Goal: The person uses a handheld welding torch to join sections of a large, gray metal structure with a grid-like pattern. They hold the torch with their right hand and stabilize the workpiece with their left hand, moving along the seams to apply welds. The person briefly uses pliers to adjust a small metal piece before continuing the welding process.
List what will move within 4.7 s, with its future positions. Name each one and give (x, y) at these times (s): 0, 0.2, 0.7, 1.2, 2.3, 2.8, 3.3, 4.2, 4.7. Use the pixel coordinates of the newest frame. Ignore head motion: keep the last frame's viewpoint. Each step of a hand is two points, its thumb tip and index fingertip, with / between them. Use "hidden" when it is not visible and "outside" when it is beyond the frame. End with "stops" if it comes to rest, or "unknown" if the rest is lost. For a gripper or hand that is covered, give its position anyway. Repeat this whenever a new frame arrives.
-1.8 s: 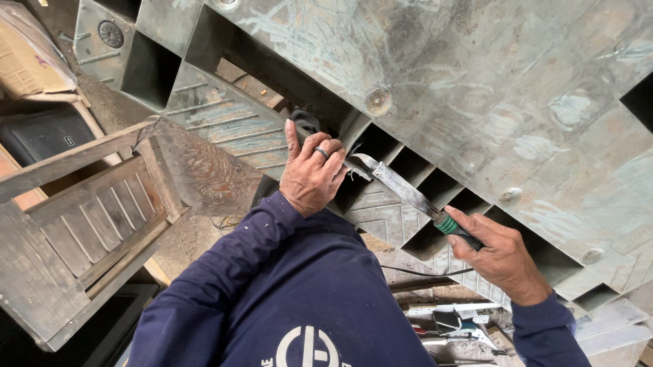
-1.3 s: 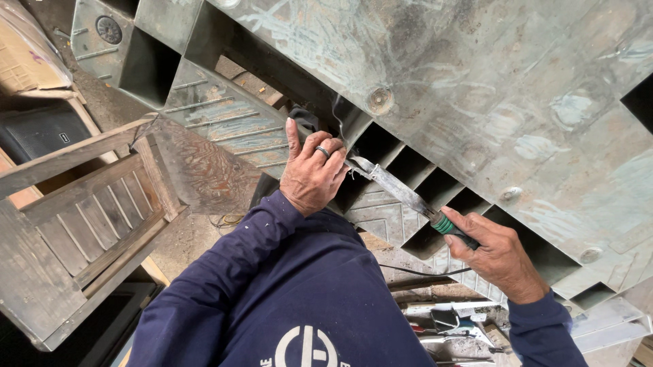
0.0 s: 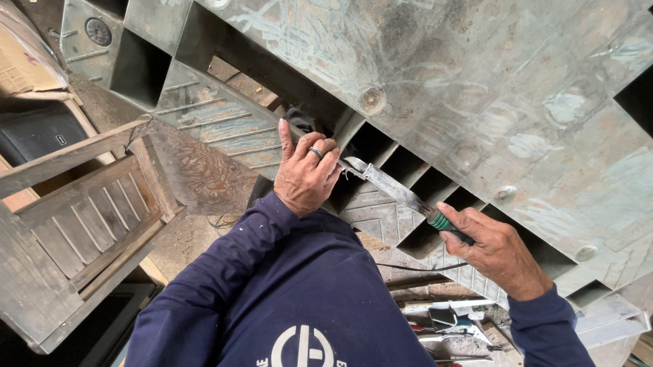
green-handled soldering iron: (412, 200) (412, 200) (412, 204) (409, 202) (409, 201) (401, 206) (402, 201) (408, 201) (411, 197)
left hand: (340, 166)/(338, 148) (341, 165)/(339, 148) (339, 165)/(338, 146) (339, 166)/(337, 146) (334, 162)/(334, 144) (332, 161)/(328, 143) (333, 159)/(329, 141) stops
right hand: (441, 244)/(433, 208) (441, 243)/(431, 212) (440, 247)/(439, 209) (436, 245)/(435, 208) (434, 245)/(426, 211) (428, 257)/(415, 227) (431, 247)/(416, 213) (434, 248)/(432, 206) (438, 244)/(427, 203)

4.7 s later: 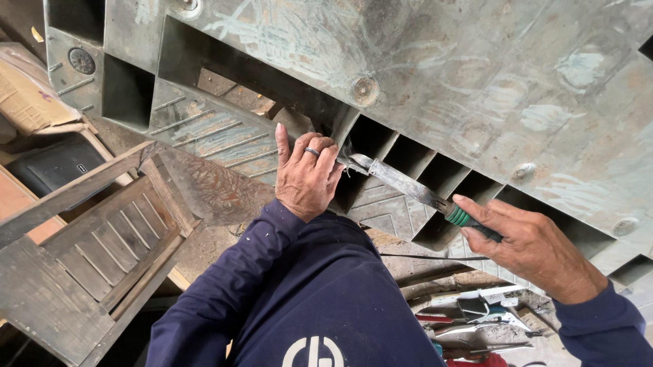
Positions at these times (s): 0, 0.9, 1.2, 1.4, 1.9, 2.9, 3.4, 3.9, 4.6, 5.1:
green-handled soldering iron: (428, 198) (428, 197) (428, 197) (426, 197) (462, 219) (553, 214) (438, 203) (437, 196) (441, 191) (441, 190)
right hand: (463, 244)/(445, 203) (464, 243)/(443, 206) (462, 243)/(445, 202) (463, 241)/(443, 210) (484, 280)/(490, 227) (566, 296)/(579, 244) (483, 253)/(460, 234) (478, 245)/(458, 199) (490, 240)/(472, 192) (488, 240)/(471, 191)

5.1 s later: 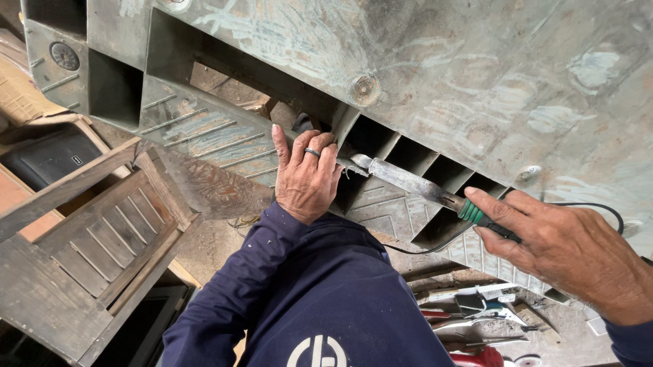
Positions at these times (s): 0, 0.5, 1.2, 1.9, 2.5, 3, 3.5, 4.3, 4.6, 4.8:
green-handled soldering iron: (438, 194) (436, 194) (443, 195) (445, 194) (444, 194) (450, 199) (445, 200) (420, 204) (412, 207) (425, 214)
left hand: (341, 165)/(334, 145) (340, 165)/(334, 145) (342, 164)/(335, 145) (343, 164)/(335, 147) (342, 164)/(336, 146) (342, 165)/(336, 146) (343, 165)/(337, 143) (332, 163)/(340, 118) (332, 167)/(355, 112) (329, 165)/(351, 108)
right hand: (484, 246)/(469, 196) (485, 248)/(468, 197) (488, 246)/(472, 197) (492, 242)/(477, 196) (493, 243)/(476, 198) (495, 255)/(487, 203) (490, 256)/(479, 207) (460, 257)/(458, 216) (445, 261)/(449, 221) (453, 272)/(461, 232)

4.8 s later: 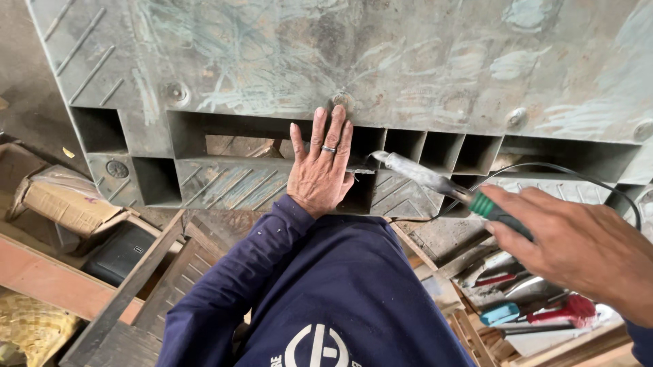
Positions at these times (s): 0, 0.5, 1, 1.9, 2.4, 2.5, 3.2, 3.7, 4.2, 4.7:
green-handled soldering iron: (450, 189) (441, 201) (438, 198) (436, 194) (436, 192) (436, 191) (438, 192) (443, 188) (465, 196) (461, 194)
left hand: (350, 176)/(349, 121) (351, 178)/(350, 123) (349, 178)/(349, 122) (348, 178)/(346, 120) (348, 176)/(346, 119) (349, 176)/(346, 119) (351, 178)/(347, 120) (356, 176)/(352, 115) (363, 178)/(341, 131) (362, 177)/(342, 132)
right hand: (495, 233)/(491, 194) (483, 249)/(475, 211) (480, 244)/(470, 207) (478, 233)/(472, 203) (478, 233)/(472, 201) (477, 230)/(471, 199) (483, 233)/(471, 195) (489, 224)/(475, 186) (519, 238)/(504, 200) (516, 239)/(491, 198)

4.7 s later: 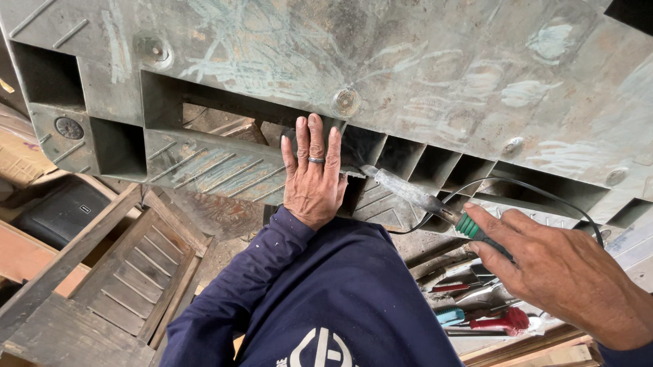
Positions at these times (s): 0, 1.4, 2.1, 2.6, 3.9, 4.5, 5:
green-handled soldering iron: (440, 208) (396, 293) (357, 286) (350, 273) (337, 269) stops
left hand: (345, 176)/(332, 128) (290, 145)/(301, 127) (298, 153)/(307, 150) (303, 158)/(317, 154) (322, 143)/(318, 143) (320, 139)/(314, 139) (320, 138)/(316, 138)
right hand: (485, 260)/(467, 215) (402, 343)/(381, 305) (368, 307)/(339, 289) (360, 295)/(332, 279) (340, 295)/(314, 275) stops

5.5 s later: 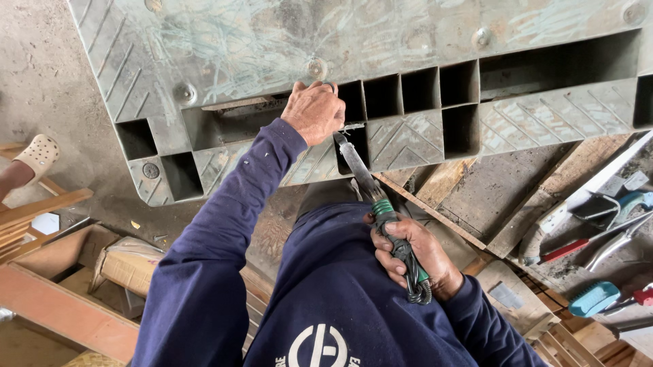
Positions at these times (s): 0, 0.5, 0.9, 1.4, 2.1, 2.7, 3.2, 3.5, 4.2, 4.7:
left hand: (336, 123)/(333, 124) (336, 121)/(333, 122) (336, 119)/(334, 122) (337, 124)/(334, 124) (338, 125)/(336, 125) (339, 126)/(334, 123) (341, 126)/(336, 123) (342, 124)/(337, 122) (309, 124)/(317, 110) (313, 130)/(323, 119)
right hand: (390, 222)/(366, 220) (391, 224)/(365, 220) (386, 236)/(363, 222) (385, 237)/(363, 225) (388, 238)/(363, 228) (393, 238)/(368, 229) (391, 240)/(366, 229) (400, 237)/(378, 228) (380, 250)/(397, 204) (377, 257)/(393, 212)

